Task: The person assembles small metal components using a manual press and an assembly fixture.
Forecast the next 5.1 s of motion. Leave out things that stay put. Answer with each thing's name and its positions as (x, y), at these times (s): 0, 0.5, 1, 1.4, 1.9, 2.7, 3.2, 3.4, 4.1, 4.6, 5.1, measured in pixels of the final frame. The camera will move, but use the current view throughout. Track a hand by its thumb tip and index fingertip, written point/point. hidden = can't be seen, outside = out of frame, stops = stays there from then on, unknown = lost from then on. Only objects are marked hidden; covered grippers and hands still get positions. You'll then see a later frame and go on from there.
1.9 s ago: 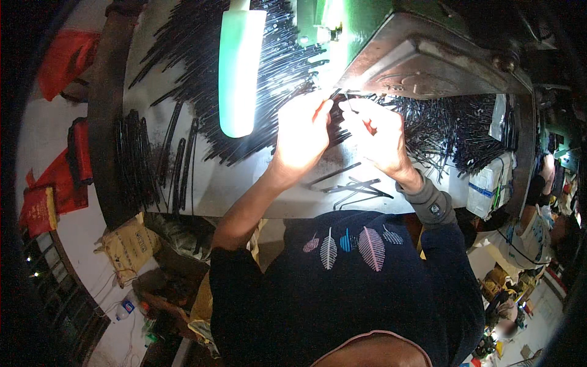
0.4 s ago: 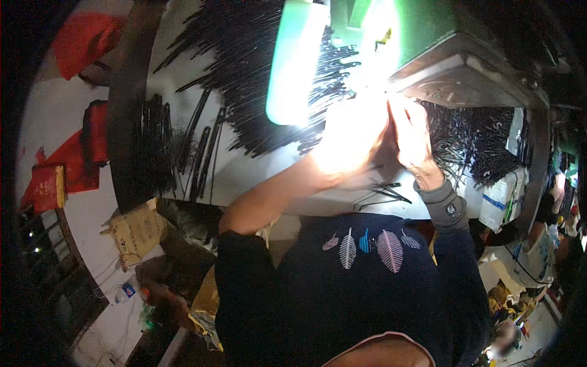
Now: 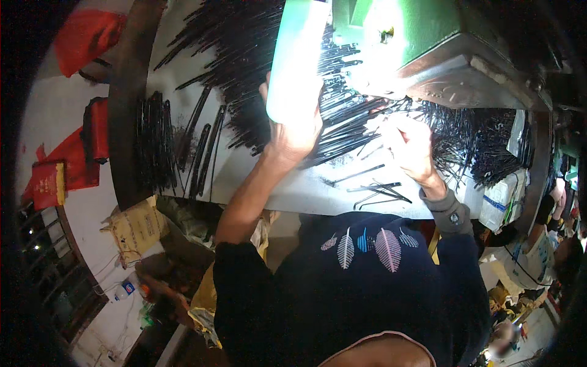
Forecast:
black metal channel rib: (396, 124) (409, 161) (397, 122) (398, 121) (398, 118) (371, 123) (365, 121) (362, 117) (393, 96) stops
long black metal rib: hidden (345, 83) (362, 97) (364, 95) (371, 94) (358, 107) (352, 112) (352, 110) (357, 79) stops
left hand: (316, 93)/(319, 81) (346, 98)/(359, 89) (363, 102)/(367, 91) (363, 102)/(370, 91) (365, 101)/(376, 90) (348, 132)/(350, 117) (332, 127)/(337, 134) (335, 126)/(338, 135) (337, 79)/(350, 77) (341, 87)/(349, 77) (344, 82)/(346, 77)
right hand: (389, 129)/(383, 135) (412, 164)/(412, 158) (382, 123)/(381, 119) (385, 120)/(379, 117) (385, 113)/(383, 111) (390, 116)/(378, 117) (389, 122)/(368, 104) (384, 124)/(368, 103) (440, 102)/(426, 103) (440, 103)/(422, 92) (440, 106)/(425, 94)

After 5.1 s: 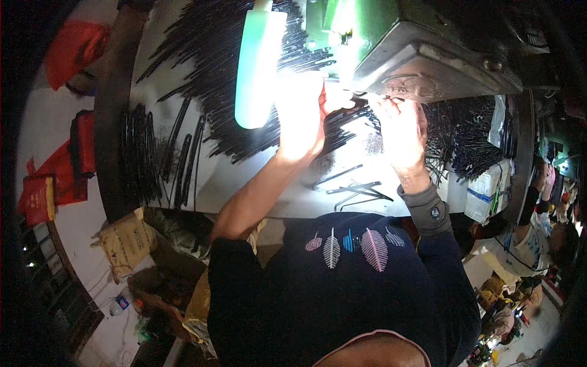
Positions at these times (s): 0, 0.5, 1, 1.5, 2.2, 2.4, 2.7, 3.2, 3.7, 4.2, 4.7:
black metal channel rib: (365, 95) (364, 95) (369, 94) (362, 114) (367, 158) (362, 166) (341, 152) (337, 154) (332, 157) (328, 152) (329, 151)
long black metal rib: (330, 81) (329, 83) (337, 83) (347, 106) (358, 145) (354, 151) (338, 142) (333, 153) (328, 156) (324, 152) (324, 151)
thin black wire rod: hidden hidden hidden hidden hidden (459, 139) (439, 151) (393, 174) (389, 172) (384, 162) (389, 158)
left hand: (317, 87)/(319, 81) (315, 88)/(324, 84) (320, 91)/(322, 85) (306, 96)/(319, 91) (340, 125)/(344, 125) (341, 126)/(345, 123) (347, 116)/(350, 111) (357, 112)/(350, 102) (355, 111)/(350, 101) (357, 104)/(354, 102) (357, 106)/(354, 96)
right hand: (416, 104)/(399, 93) (417, 99)/(399, 90) (411, 100)/(397, 94) (436, 150)/(430, 145) (472, 143)/(474, 136) (456, 141)/(462, 130) (381, 128)/(378, 114) (372, 110)/(364, 111) (368, 110)/(358, 110) (375, 101)/(361, 109) (374, 105)/(363, 114)

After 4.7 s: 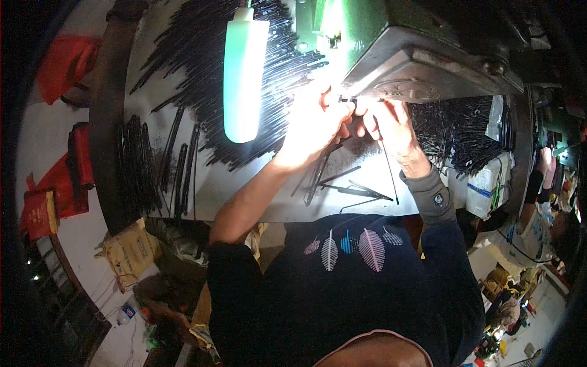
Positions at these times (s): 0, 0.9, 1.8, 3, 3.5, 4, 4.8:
black metal channel rib: (325, 154) (337, 157) (333, 152) hidden hidden hidden hidden
thin black wire rod: (386, 158) (350, 177) (337, 170) hidden hidden hidden hidden
short black metal link: hidden hidden hidden (373, 135) (370, 136) (346, 129) (347, 112)
black metal channel rib: hidden hidden hidden hidden (325, 138) (328, 113) (337, 107)
left hand: (351, 107)/(348, 97) (354, 106)/(341, 91) (355, 98)/(353, 103) (344, 176)/(344, 169) (328, 149)/(326, 144) (331, 119)/(335, 114) (336, 118)/(337, 109)
right hand: (368, 105)/(357, 114) (347, 138)/(339, 162) (321, 211)/(325, 216) (381, 142)/(379, 135) (377, 143)/(371, 133) (353, 143)/(347, 131) (349, 126)/(346, 119)

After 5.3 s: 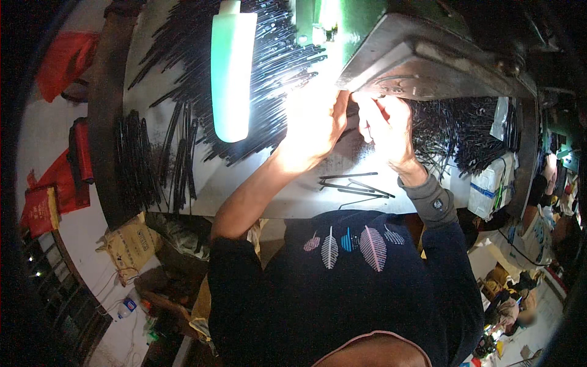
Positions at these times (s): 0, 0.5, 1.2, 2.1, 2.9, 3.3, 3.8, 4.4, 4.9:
short black metal link: (360, 97) (359, 97) (363, 140) hidden hidden hidden hidden hidden hidden
black metal channel rib: (345, 94) (346, 91) (345, 136) (385, 156) (370, 119) (371, 119) (372, 113) (339, 123) (333, 119)
long black metal rib: hidden hidden hidden (310, 85) (334, 96) (340, 93) (341, 93) (326, 110) (311, 123)
left hand: (344, 98)/(344, 89) (342, 105)/(345, 87) (323, 118)/(331, 102) (308, 96)/(319, 89) (334, 105)/(335, 93) (338, 103)/(344, 92) (339, 118)/(338, 97) (309, 140)/(312, 139) (290, 142)/(294, 145)
right hand: (363, 102)/(353, 98) (360, 101)/(354, 100) (352, 108)/(343, 111) (377, 155)/(377, 147) (356, 122)/(352, 117) (359, 116)/(355, 111) (360, 112)/(358, 109) (354, 137)/(347, 103) (342, 150)/(334, 106)

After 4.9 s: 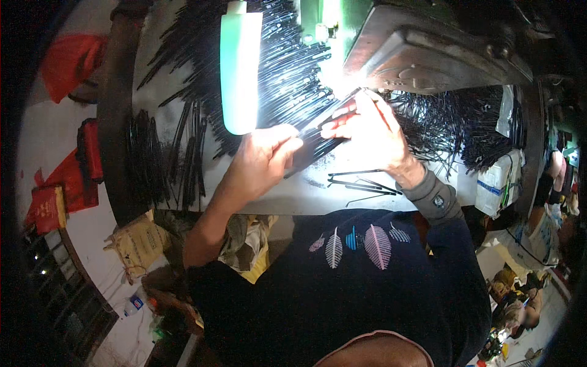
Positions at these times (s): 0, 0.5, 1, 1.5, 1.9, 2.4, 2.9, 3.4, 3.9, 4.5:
black metal channel rib: (338, 117) (368, 90) (366, 90) (362, 89) (363, 90) (381, 127) (339, 155) (340, 148) (333, 156) (350, 95)
long black metal rib: (316, 121) (331, 78) (330, 78) (326, 77) (328, 86) (365, 117) (335, 149) (335, 147) (329, 156) (346, 95)
left hand: (296, 140)/(300, 143) (310, 86)/(320, 77) (316, 86)/(325, 76) (319, 82)/(322, 79) (327, 87)/(322, 85) (339, 104)/(344, 102) (340, 112)/(338, 108) (347, 105)/(352, 99) (349, 105)/(344, 86) (355, 102)/(356, 102)
right hand: (348, 147)/(339, 104) (424, 99)/(406, 87) (419, 100)/(402, 87) (420, 101)/(402, 91) (420, 96)/(401, 88) (478, 127)/(479, 120) (395, 118)/(393, 109) (372, 105)/(372, 101) (366, 103)/(363, 99) (371, 98)/(363, 98)

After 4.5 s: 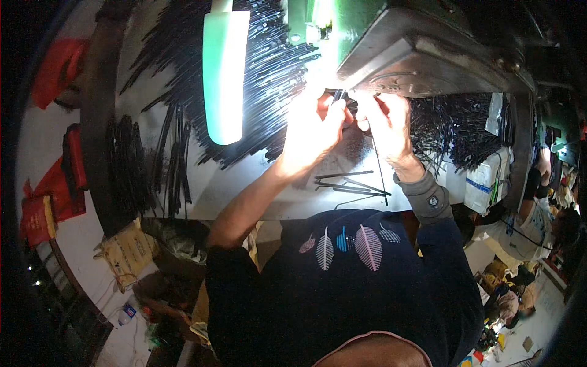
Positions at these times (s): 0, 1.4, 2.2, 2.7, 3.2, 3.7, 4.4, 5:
black metal channel rib: (339, 96) (337, 156) (340, 152) (339, 160) hidden hidden hidden hidden
long black metal rib: (335, 96) (331, 156) (335, 152) (334, 160) hidden hidden hidden hidden
thin black wire rod: (379, 165) (353, 174) (351, 171) (353, 165) (218, 182) (198, 181) stops
black hinged metal strut: (344, 174) (344, 174) (344, 174) (344, 174) (344, 174) (351, 150) (352, 142) (353, 125)
long black metal rib: hidden hidden hidden hidden hidden hidden (272, 105) (321, 94)
left hand: (344, 103)/(345, 103) (349, 104)/(346, 111) (344, 97)/(343, 92) (353, 96)/(356, 99) (196, 124)/(182, 119) (341, 142)/(343, 144) (270, 112)/(273, 102) (324, 105)/(328, 87)
right hand: (361, 99)/(352, 99) (349, 138)/(345, 149) (350, 128)/(344, 142) (354, 127)/(344, 141) (359, 172)/(355, 164) (355, 164)/(360, 161) (343, 139)/(339, 137) (348, 113)/(341, 106)

